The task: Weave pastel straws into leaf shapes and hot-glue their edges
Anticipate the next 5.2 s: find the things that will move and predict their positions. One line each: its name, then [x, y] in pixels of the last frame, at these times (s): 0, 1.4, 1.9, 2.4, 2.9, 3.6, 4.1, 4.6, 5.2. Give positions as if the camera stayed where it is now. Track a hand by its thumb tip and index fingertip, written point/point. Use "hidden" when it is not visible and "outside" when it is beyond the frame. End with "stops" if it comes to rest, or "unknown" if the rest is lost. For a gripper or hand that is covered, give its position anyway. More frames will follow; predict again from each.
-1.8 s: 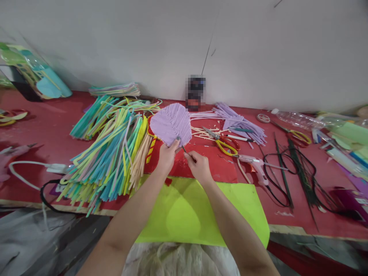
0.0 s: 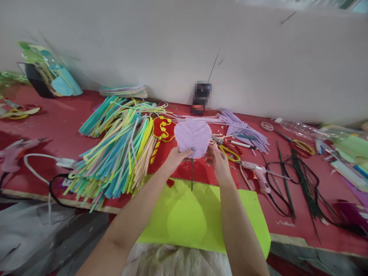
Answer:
purple and cream woven leaf with stem: [193, 138] [210, 128] [213, 133] [212, 136] [210, 136] [212, 134] [212, 128] [209, 131] [195, 147]
left hand: [195, 150]/[193, 148] [198, 154]/[199, 153] [197, 161]/[198, 161] [196, 160]/[197, 161] [196, 160]/[196, 161] [197, 160]/[196, 161] [197, 160]/[196, 162] [204, 165]/[199, 165] [191, 174]/[187, 177]
right hand: [211, 146]/[203, 149] [201, 152]/[199, 153] [199, 153]/[198, 155] [199, 153]/[197, 154] [199, 153]/[197, 154] [200, 153]/[198, 154] [200, 151]/[199, 153] [204, 149]/[203, 151] [203, 150]/[204, 149]

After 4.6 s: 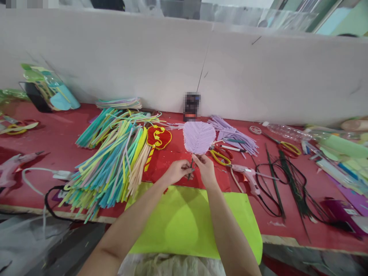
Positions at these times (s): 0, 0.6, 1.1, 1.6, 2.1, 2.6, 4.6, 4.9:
purple and cream woven leaf with stem: [199, 138] [187, 154] stops
yellow pipe cleaner: hidden hidden hidden hidden hidden [146, 141] [179, 144] [161, 152]
left hand: [195, 171]/[191, 171] [184, 180]/[179, 183] [148, 158]/[149, 156] unknown
right hand: [195, 155]/[194, 157] [195, 156]/[196, 155] [193, 159]/[193, 165] [177, 165]/[176, 170] [171, 160]/[169, 162] [154, 136]/[152, 139] [162, 120]/[164, 125] [147, 128]/[148, 129]

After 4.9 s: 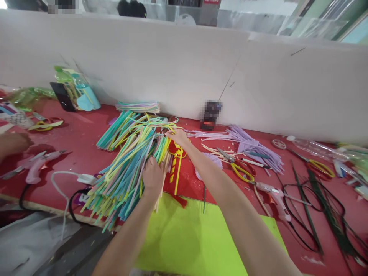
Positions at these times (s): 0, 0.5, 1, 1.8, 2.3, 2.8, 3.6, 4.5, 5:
yellow pipe cleaner: [180, 161] [180, 162] [178, 162] [182, 132] [238, 139] [236, 148] [233, 161] stops
mint green pipe cleaner: hidden hidden hidden [168, 141] [217, 133] [217, 138] [217, 147] stops
pale pink pipe cleaner: hidden hidden hidden hidden hidden hidden [159, 144] [174, 134] [209, 134]
right hand: [166, 134]/[167, 135] [164, 138]/[166, 138] [163, 136]/[164, 137] [178, 123]/[177, 127] [261, 105]/[243, 111] unknown

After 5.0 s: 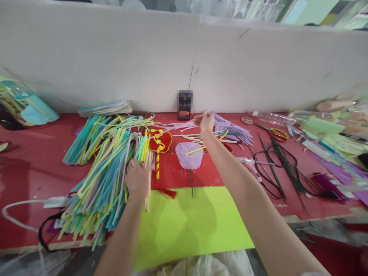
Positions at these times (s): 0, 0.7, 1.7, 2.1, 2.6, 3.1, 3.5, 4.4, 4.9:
purple and cream woven leaf with stem: [190, 156] [190, 156] [191, 155] [191, 155] [168, 141] [183, 148] [188, 150] [203, 143] [189, 131]
pale pink pipe cleaner: [185, 124] [223, 143] [215, 143] [214, 143] [223, 141] [219, 139] [212, 141] [241, 123] [215, 89]
left hand: [142, 164]/[137, 162] [184, 161]/[183, 161] [182, 157]/[180, 157] [189, 155]/[187, 153] [163, 145]/[161, 141] [176, 150]/[173, 144] [181, 151]/[178, 147] [197, 162]/[189, 144] [188, 159]/[181, 145]
right hand: [205, 111]/[204, 115] [246, 139]/[242, 146] [206, 149]/[205, 153] [206, 149]/[206, 154] [216, 145]/[214, 152] [207, 151]/[206, 151] [205, 152]/[203, 152] [209, 148]/[210, 152] [182, 149]/[182, 152]

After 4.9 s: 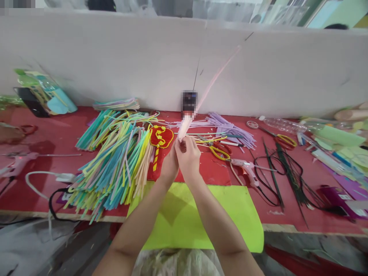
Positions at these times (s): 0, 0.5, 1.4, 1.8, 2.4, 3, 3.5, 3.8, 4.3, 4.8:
purple and cream woven leaf with stem: [185, 127] [190, 136] [194, 140] [194, 140] [193, 141] [204, 139] [194, 143] [193, 143] [189, 145] [167, 140]
pale pink pipe cleaner: [209, 87] [168, 123] [172, 121] [171, 127] [169, 132] [185, 150] hidden hidden hidden [187, 147]
left hand: [183, 154]/[178, 141] [180, 147]/[181, 142] [184, 150]/[184, 145] [184, 150]/[184, 146] [175, 146]/[176, 148] [178, 156]/[177, 154] [182, 152]/[180, 151] [179, 152]/[180, 152] [181, 148]/[182, 146] [164, 143]/[163, 140]
right hand: [176, 142]/[176, 145] [204, 143]/[207, 137] [202, 146]/[198, 145] [202, 146]/[198, 145] [202, 147]/[199, 146] [212, 145]/[209, 143] [203, 147]/[200, 150] [203, 147]/[200, 148] [199, 148]/[195, 148] [199, 144]/[195, 143]

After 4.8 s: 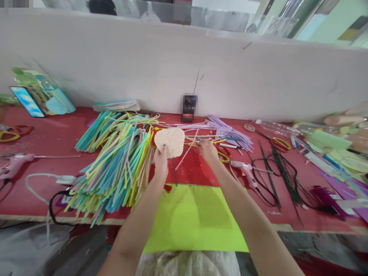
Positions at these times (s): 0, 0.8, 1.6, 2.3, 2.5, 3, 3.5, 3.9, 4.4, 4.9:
purple and cream woven leaf with stem: [170, 142] [174, 142] [187, 138] [184, 140] [184, 140] [184, 140] [189, 142] [191, 141] [184, 140] [182, 141]
yellow pipe cleaner: [213, 142] [213, 142] [203, 129] [204, 141] [204, 141] [212, 137] [208, 141] [216, 139] [211, 140] [213, 140]
left hand: [166, 145]/[165, 142] [171, 147]/[169, 142] [178, 155]/[183, 142] [180, 157]/[185, 143] [179, 158]/[186, 144] [179, 156]/[186, 145] [187, 158]/[188, 145] [184, 150]/[188, 151] [186, 152]/[187, 150] [191, 158]/[188, 151]
right hand: [200, 146]/[196, 145] [216, 134]/[210, 136] [201, 136]/[192, 135] [203, 146]/[194, 142] [204, 146]/[194, 143] [202, 149]/[195, 145] [204, 146]/[195, 144] [210, 144]/[201, 138] [205, 142]/[207, 127] [206, 144]/[205, 130]

